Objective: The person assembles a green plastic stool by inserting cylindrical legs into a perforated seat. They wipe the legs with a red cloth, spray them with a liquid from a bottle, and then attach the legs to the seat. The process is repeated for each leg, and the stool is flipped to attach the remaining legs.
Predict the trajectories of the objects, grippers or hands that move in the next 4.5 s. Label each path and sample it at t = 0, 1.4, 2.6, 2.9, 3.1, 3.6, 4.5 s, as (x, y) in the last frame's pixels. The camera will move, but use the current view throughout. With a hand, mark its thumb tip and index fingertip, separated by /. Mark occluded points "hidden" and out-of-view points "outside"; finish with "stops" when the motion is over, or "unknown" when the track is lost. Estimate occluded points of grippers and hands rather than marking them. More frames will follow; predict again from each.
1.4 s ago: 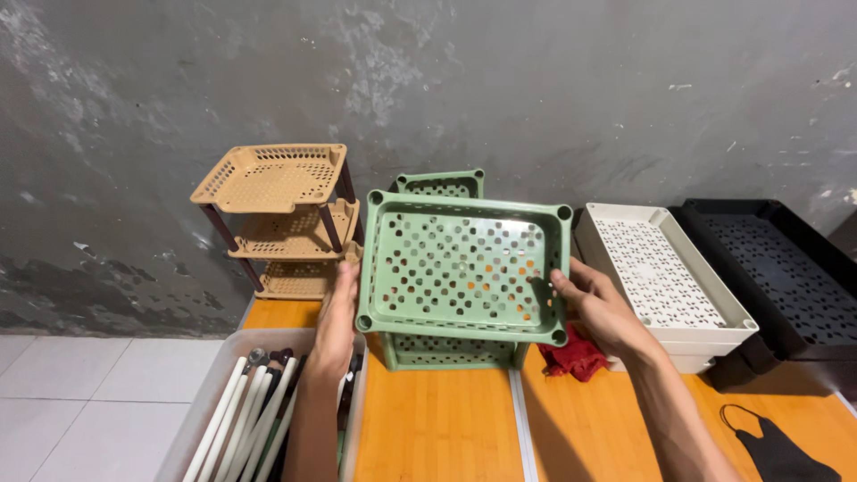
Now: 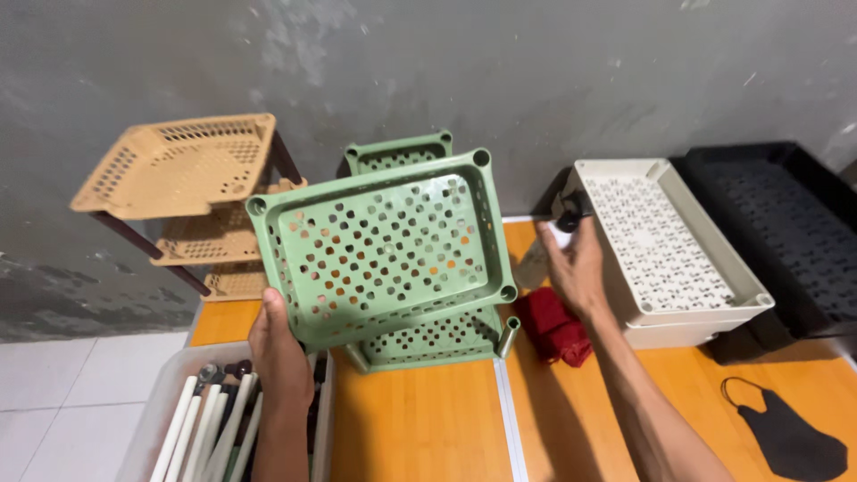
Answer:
green perforated plastic tray: (383, 250) (392, 240) (371, 221) (374, 215) (383, 211) (389, 211) (375, 237)
white spray bottle with black nozzle: (544, 252) (538, 337) (582, 272) (559, 205) (535, 230) (529, 242) (537, 265)
left hand: (267, 294)/(298, 280) (258, 297)/(297, 263) (244, 293)/(275, 265) (251, 285)/(278, 257) (263, 273)/(293, 246) (284, 269)/(306, 247) (238, 314)/(272, 278)
right hand: (543, 227)/(558, 216) (541, 271)/(515, 269) (617, 201)/(590, 186) (577, 144)/(571, 133) (546, 192)/(544, 181) (535, 211)/(536, 200) (552, 236)/(571, 206)

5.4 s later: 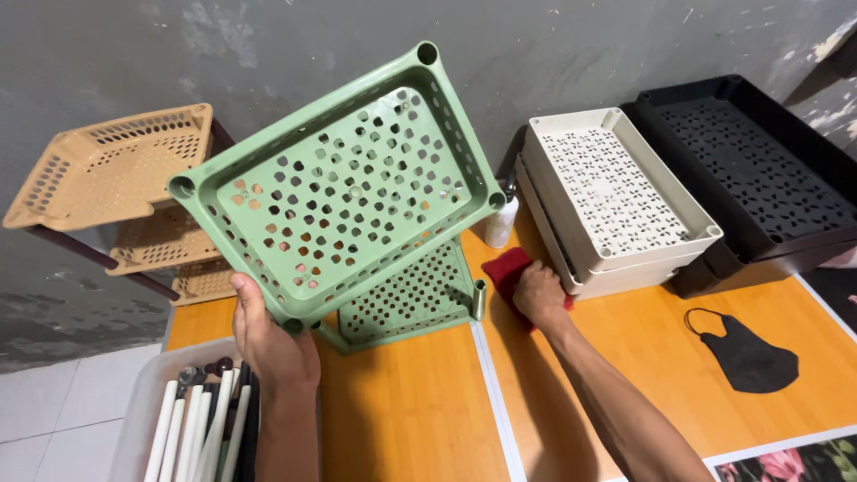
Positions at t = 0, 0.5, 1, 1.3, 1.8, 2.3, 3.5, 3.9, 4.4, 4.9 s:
green perforated plastic tray: (341, 191) (339, 206) (360, 232) (369, 238) (391, 226) (405, 214) (374, 215) (402, 221) (394, 219) (397, 229)
red cloth: (516, 277) (531, 201) (449, 96) (451, 94) (356, 127) (252, 209) (441, 132) (328, 194) (313, 280) (345, 294)
left hand: (232, 281)/(260, 247) (222, 298)/(262, 272) (244, 316)/(244, 269) (259, 323)/(259, 271) (265, 298)/(279, 246) (230, 301)/(284, 243) (238, 297)/(295, 265) (266, 289)/(319, 271) (253, 287)/(297, 316) (250, 293)/(301, 264)
right hand: (513, 283)/(537, 271) (534, 214)/(553, 183) (494, 119)/(473, 65) (473, 139)/(486, 60) (380, 184)/(341, 121) (305, 224)/(227, 177) (431, 167)/(429, 114) (326, 233)/(309, 184) (344, 282)/(300, 249) (383, 281)/(326, 269)

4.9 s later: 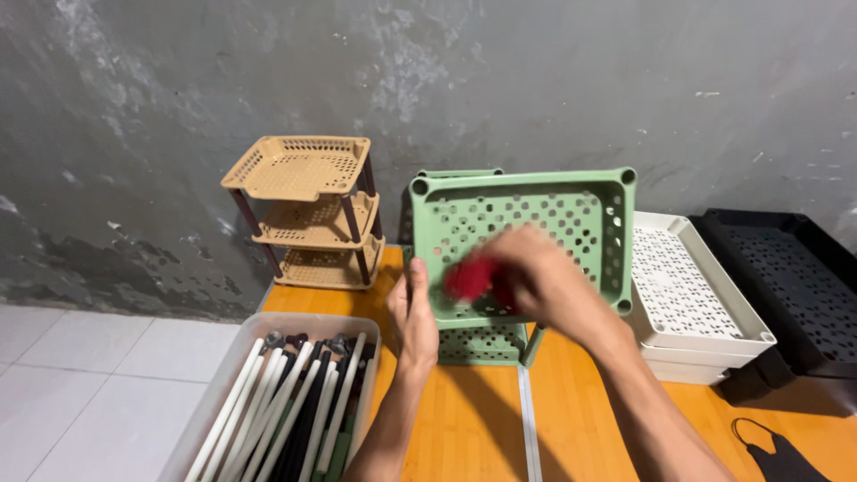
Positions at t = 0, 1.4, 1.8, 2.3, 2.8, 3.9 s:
green perforated plastic tray: (522, 248) (502, 233) (503, 240) (494, 233) (499, 234) (516, 248)
red cloth: (478, 280) (559, 222) (575, 181) (556, 257) (470, 285) (575, 293)
left hand: (413, 260)/(439, 257) (407, 262)/(430, 268) (409, 264)/(436, 272) (400, 267)/(424, 264) (402, 269)/(431, 269) (412, 264)/(437, 277)
right hand: (512, 276)/(483, 253) (570, 252)/(563, 218) (582, 212)/(578, 182) (573, 271)/(565, 261) (493, 311)/(473, 291) (591, 284)/(563, 282)

